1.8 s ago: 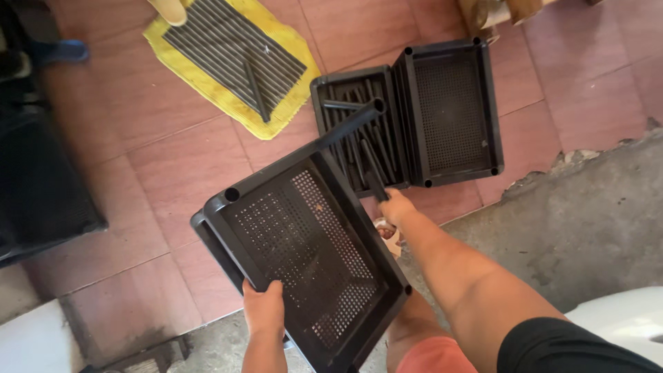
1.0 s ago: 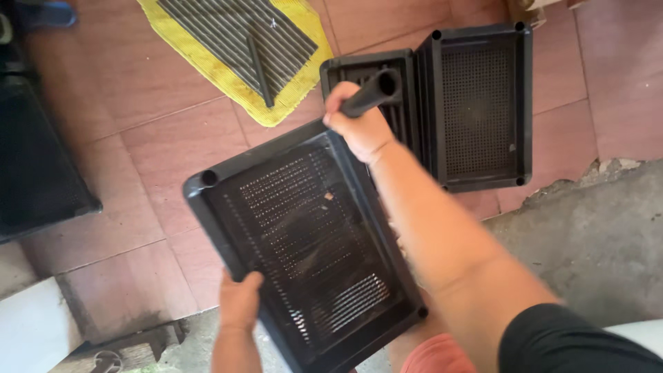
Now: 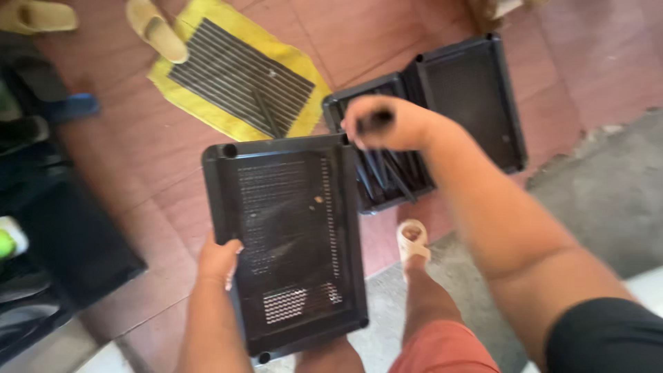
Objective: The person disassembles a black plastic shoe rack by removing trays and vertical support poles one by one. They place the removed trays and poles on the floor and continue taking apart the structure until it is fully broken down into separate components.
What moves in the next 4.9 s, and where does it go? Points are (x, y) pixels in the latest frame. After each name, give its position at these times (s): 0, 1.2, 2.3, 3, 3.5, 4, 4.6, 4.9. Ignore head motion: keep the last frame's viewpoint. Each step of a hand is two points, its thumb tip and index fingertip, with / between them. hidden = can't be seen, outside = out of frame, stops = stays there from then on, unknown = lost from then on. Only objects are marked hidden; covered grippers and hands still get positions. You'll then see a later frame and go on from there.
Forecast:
black perforated plastic tray: (287, 243) (234, 226) (234, 228) (216, 180) (220, 96) (262, 109) (240, 111) (213, 89)
black rack base tray with upright poles: hidden hidden hidden hidden (178, 158) (219, 157) (211, 160) (220, 173)
black plastic pole: (265, 112) (265, 112) (265, 112) (360, 145) (348, 219) stops
left hand: (242, 240)/(237, 227) (189, 234)/(182, 236) (175, 225)/(158, 222) (169, 188)/(143, 180) (188, 107)/(155, 92) (256, 154)/(266, 135) (282, 160)/(276, 153) (224, 159)/(216, 152)
right hand: (367, 139)/(361, 127) (323, 164)/(317, 144) (273, 147)/(268, 141) (367, 171)/(365, 165) (327, 174)/(326, 141) (286, 171)/(280, 149) (251, 166)/(251, 139) (309, 125)/(312, 96)

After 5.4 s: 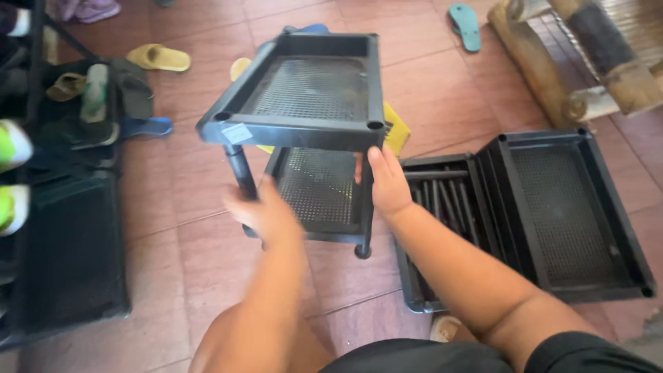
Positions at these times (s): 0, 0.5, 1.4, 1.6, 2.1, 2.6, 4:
black perforated plastic tray: (306, 91) (303, 103) (286, 108) (269, 116) (280, 131) (302, 129) (255, 138)
black rack base tray with upright poles: (316, 189) (288, 202) (315, 183) (319, 192) (259, 189) hidden (274, 238)
left hand: (270, 173)/(248, 175) (315, 160)/(325, 155) (195, 164)/(171, 161) (278, 154)/(237, 157) (312, 178)/(309, 173) (306, 186)/(313, 180) (336, 202)/(336, 213)
right hand: (374, 153)/(362, 151) (336, 218)/(342, 213) (381, 170)/(388, 166) (349, 201)/(356, 194) (325, 221)/(321, 204) (319, 226)/(314, 212) (333, 195)/(331, 181)

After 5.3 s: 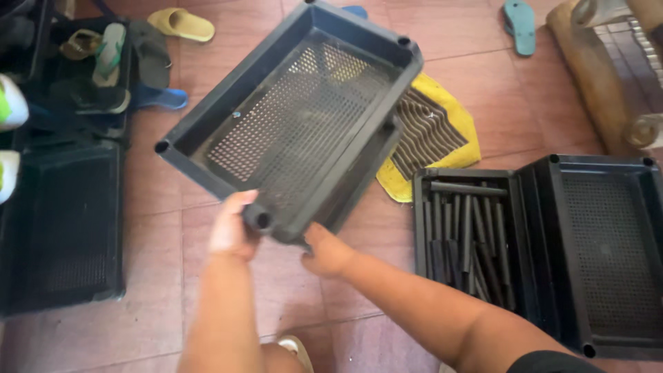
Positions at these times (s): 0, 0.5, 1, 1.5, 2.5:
black perforated plastic tray: (293, 122) (293, 128) (282, 135) (267, 81) (651, 225)
black rack base tray with upright poles: (347, 181) (316, 208) (295, 214) (285, 191) (359, 173)
left hand: (251, 193)/(258, 187) (213, 188)/(223, 183) (345, 175)/(354, 171) (327, 170)/(336, 155) (598, 249)/(578, 238)
right hand: (308, 247)/(301, 225) (401, 114)/(407, 98) (383, 152)/(390, 135) (378, 178)/(381, 158) outside

